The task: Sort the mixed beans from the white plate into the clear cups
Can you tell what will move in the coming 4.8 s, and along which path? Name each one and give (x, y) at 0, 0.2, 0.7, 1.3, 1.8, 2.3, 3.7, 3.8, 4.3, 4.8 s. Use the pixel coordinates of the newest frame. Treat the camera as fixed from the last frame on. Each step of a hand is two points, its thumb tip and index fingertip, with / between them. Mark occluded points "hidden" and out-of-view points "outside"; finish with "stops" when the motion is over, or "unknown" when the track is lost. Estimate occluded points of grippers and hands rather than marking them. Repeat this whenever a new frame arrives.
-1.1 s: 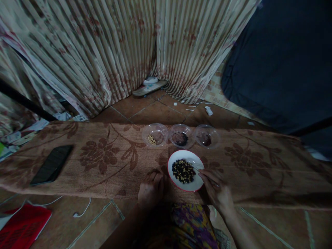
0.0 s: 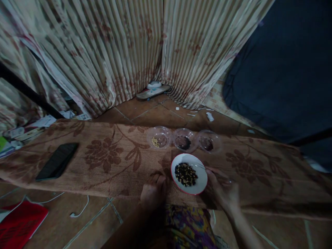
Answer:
metal tweezers: (208, 177) (209, 177) (204, 176) (205, 175) (204, 176) (207, 167) (212, 184) (212, 183) (211, 185) (218, 184)

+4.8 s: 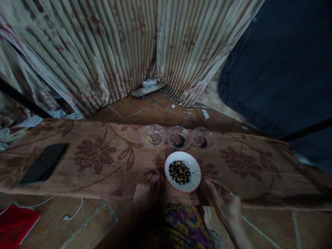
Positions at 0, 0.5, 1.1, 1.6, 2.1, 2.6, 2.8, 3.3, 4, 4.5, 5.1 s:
metal tweezers: (211, 182) (223, 147) (210, 177) (204, 177) (202, 176) (201, 176) (200, 176) stops
right hand: (207, 183)/(205, 180) (223, 145)/(220, 145) (205, 178)/(202, 175) (201, 178)/(197, 174) (200, 177)/(197, 175) (198, 177)/(195, 175) stops

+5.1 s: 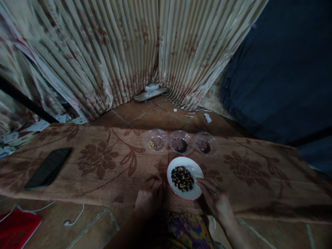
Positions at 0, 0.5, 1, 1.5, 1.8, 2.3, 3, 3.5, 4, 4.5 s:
metal tweezers: (202, 183) (202, 184) (204, 186) (232, 167) (232, 158) (215, 191) (211, 192) (211, 192) (214, 192) (210, 190)
right hand: (200, 185)/(196, 183) (200, 185)/(196, 183) (202, 185)/(198, 183) (224, 164)/(220, 162) (230, 156)/(228, 155) (211, 190)/(207, 187) (208, 193)/(204, 191) (208, 192)/(204, 191) (209, 192)/(204, 189) (206, 191)/(202, 188)

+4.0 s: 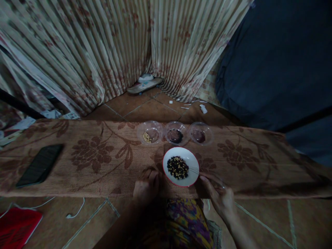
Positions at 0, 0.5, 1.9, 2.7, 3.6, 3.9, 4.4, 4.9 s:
metal tweezers: (207, 178) (203, 176) (208, 175) (202, 175) (219, 169) (220, 142) (206, 175) (202, 173)
right hand: (203, 178)/(198, 176) (200, 177)/(196, 175) (205, 173)/(202, 171) (200, 176)/(196, 174) (212, 165)/(208, 163) (220, 141)/(216, 140) (203, 175)/(199, 172) (199, 174)/(195, 171)

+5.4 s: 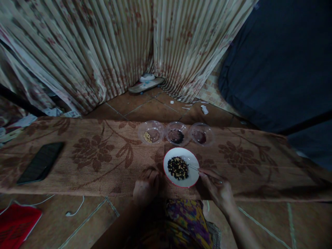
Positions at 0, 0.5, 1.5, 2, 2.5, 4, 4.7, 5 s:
metal tweezers: (205, 174) (224, 143) (203, 175) (203, 177) (213, 171) (212, 176) (206, 175) (202, 177)
right hand: (201, 174)/(197, 172) (223, 142)/(219, 142) (200, 176)/(196, 174) (200, 178)/(196, 176) (207, 170)/(204, 168) (208, 174)/(204, 172) (203, 174)/(200, 172) (199, 176)/(196, 173)

